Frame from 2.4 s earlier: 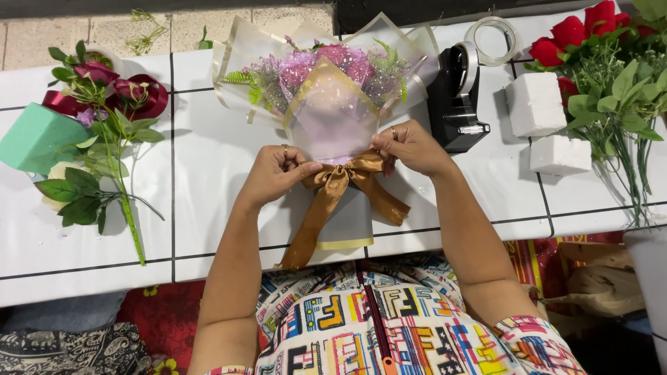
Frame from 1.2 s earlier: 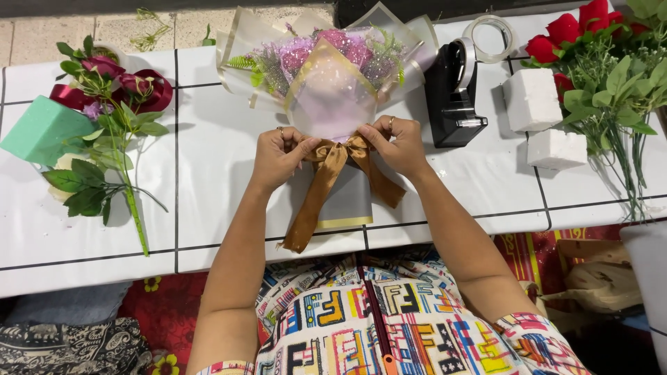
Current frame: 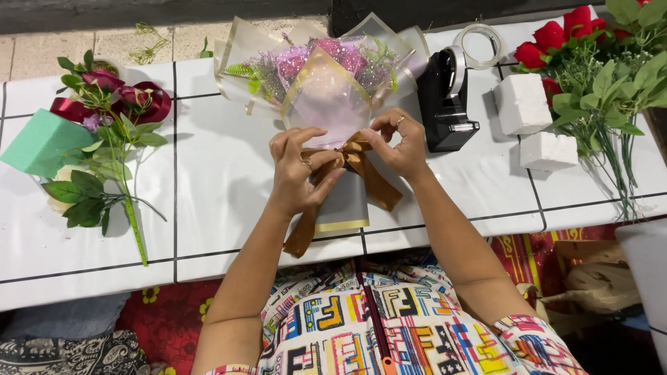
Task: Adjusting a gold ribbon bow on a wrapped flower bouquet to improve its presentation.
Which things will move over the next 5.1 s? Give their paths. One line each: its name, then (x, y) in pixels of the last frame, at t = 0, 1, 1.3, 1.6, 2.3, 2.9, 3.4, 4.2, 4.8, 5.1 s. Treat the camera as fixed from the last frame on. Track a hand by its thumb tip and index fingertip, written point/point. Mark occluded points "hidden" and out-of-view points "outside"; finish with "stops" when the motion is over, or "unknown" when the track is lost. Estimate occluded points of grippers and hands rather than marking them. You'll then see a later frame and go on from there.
gold ribbon bow: (343, 154) (331, 156) (332, 153) (332, 152) (329, 156) (332, 156) stops
left hand: (344, 167)/(338, 155) (328, 152)/(326, 150) (330, 146)/(326, 149) (331, 145)/(326, 147) (295, 136)/(289, 122) (319, 154)/(303, 143) (333, 165)/(325, 166) (335, 165)/(332, 164) (332, 160)/(329, 158) (328, 154)/(318, 156)
right hand: (362, 129)/(372, 129) (336, 154)/(336, 154) (336, 155)/(337, 157) (335, 158)/(337, 158) (337, 166)/(334, 163) (338, 169)/(330, 151) (341, 156)/(333, 144) (344, 146)/(337, 144) (345, 144)/(339, 139) (342, 145)/(344, 132)

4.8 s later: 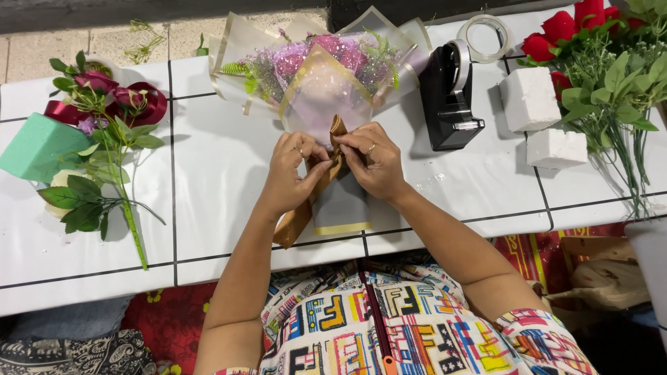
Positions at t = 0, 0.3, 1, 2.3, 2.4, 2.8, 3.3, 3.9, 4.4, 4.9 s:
left hand: (330, 161)/(327, 159) (326, 155)/(316, 156) (296, 177)/(290, 168) (312, 140)/(307, 171) (312, 140)/(305, 173) (316, 142)/(304, 174) (312, 144)/(299, 174) (339, 164)/(334, 146) (340, 160)/(343, 157) (340, 159)/(343, 159)
right hand: (343, 145)/(336, 139) (340, 145)/(342, 132) (356, 145)/(366, 128) (369, 117)/(375, 147) (363, 120)/(371, 146) (356, 144)/(368, 153) stops

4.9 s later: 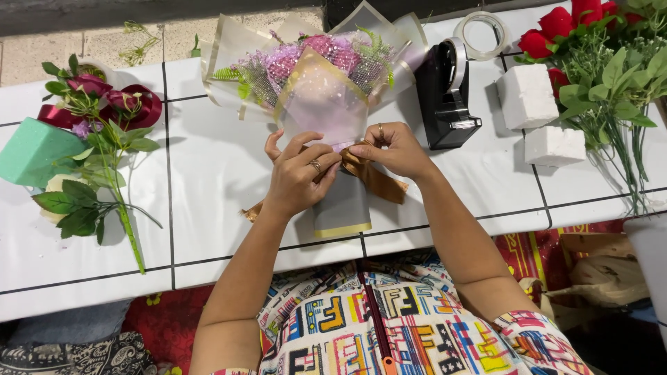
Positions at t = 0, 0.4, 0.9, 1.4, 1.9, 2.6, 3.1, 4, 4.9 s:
left hand: (337, 161)/(340, 160) (343, 163)/(340, 163) (341, 178)/(323, 141) (304, 151)/(300, 180) (302, 142)/(304, 160) (304, 143)/(293, 173) (303, 145)/(293, 175) (301, 150)/(291, 181) (299, 149)/(299, 165)
right hand: (354, 149)/(368, 157) (352, 152)/(365, 159) (354, 150)/(368, 160) (362, 125)/(365, 148) (369, 121)/(370, 146) (355, 139)/(368, 153) (358, 141)/(372, 156) (364, 134)/(375, 153) (361, 141)/(373, 157)

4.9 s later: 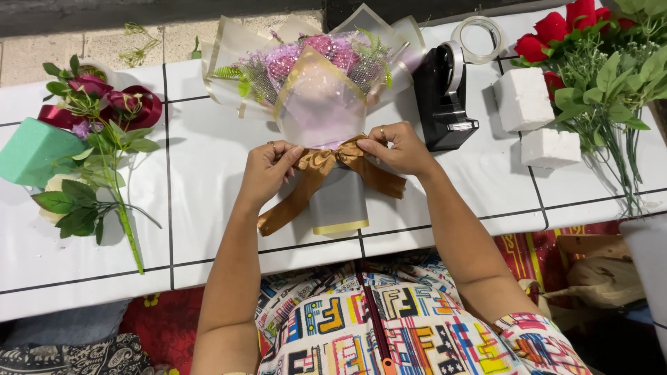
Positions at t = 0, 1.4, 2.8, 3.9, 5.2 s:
wrapped flower bouquet: (320, 102) (320, 102) (320, 102) (314, 104) (309, 113)
left hand: (298, 148)/(299, 164) (272, 125)/(286, 146) (216, 93)/(225, 97) (206, 96)/(216, 102) (180, 92)/(201, 102)
right hand: (360, 140)/(372, 157) (384, 123)/(371, 140) (398, 96)/(401, 91) (371, 108)/(379, 100) (393, 104)/(398, 101)

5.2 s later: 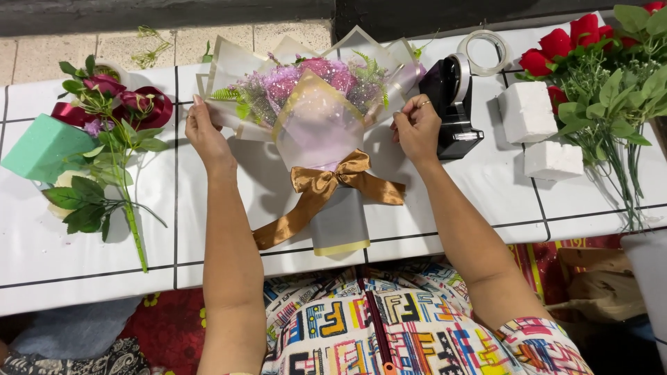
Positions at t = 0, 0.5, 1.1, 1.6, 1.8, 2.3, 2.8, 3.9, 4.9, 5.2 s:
wrapped flower bouquet: (318, 122) (318, 122) (319, 122) (318, 122) (319, 122) (319, 125) (317, 98) (339, 80) (320, 97) (323, 104)
gold ribbon bow: (337, 175) (337, 175) (337, 175) (337, 175) (337, 175) (337, 175) (342, 145) (348, 154) (342, 145) (343, 153)
left hand: (193, 98)/(213, 109) (185, 99)/(209, 111) (203, 97)/(215, 110) (185, 101)/(207, 111) (200, 104)/(212, 113) (240, 140)/(246, 177) (329, 151)/(310, 154) (332, 159)/(313, 120) (305, 132)/(292, 168) (306, 135)/(296, 171)
right hand: (399, 115)/(404, 113) (402, 115)/(408, 110) (402, 109)/(410, 95) (391, 106)/(392, 88) (390, 107)/(392, 89) (374, 158)/(364, 158) (346, 167)/(352, 129) (358, 160)/(376, 114) (350, 166)/(360, 130) (350, 172)/(358, 141)

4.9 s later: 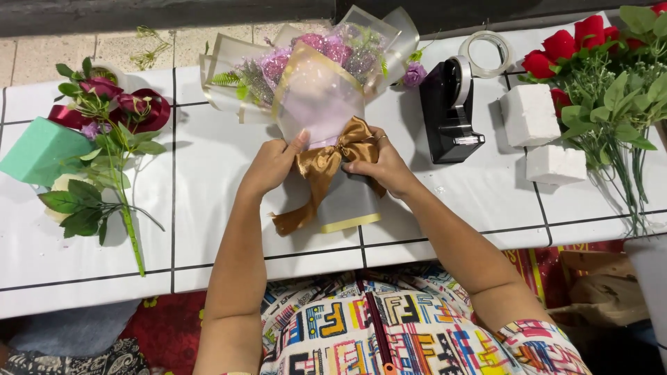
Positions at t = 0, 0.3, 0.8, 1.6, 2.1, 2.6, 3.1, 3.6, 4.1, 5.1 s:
wrapped flower bouquet: (318, 98) (321, 106) (324, 111) stops
gold ribbon bow: (338, 150) (338, 159) stops
left hand: (302, 134)/(290, 170) (304, 137)/(294, 173) (310, 176)/(306, 181) (302, 149)/(293, 177) (314, 152)/(300, 173) (319, 155)/(308, 174) (317, 153)/(298, 170) (317, 150)/(298, 171) (316, 150)/(300, 172) (343, 164)/(334, 152)
right hand: (348, 168)/(359, 132) (348, 175)/(357, 143) (362, 144)/(363, 142) (370, 134)/(365, 143) (356, 151)/(366, 161) (360, 140)/(367, 163) (357, 149)/(371, 164) (358, 150)/(374, 165) (358, 149)/(378, 165) (367, 134)/(375, 161)

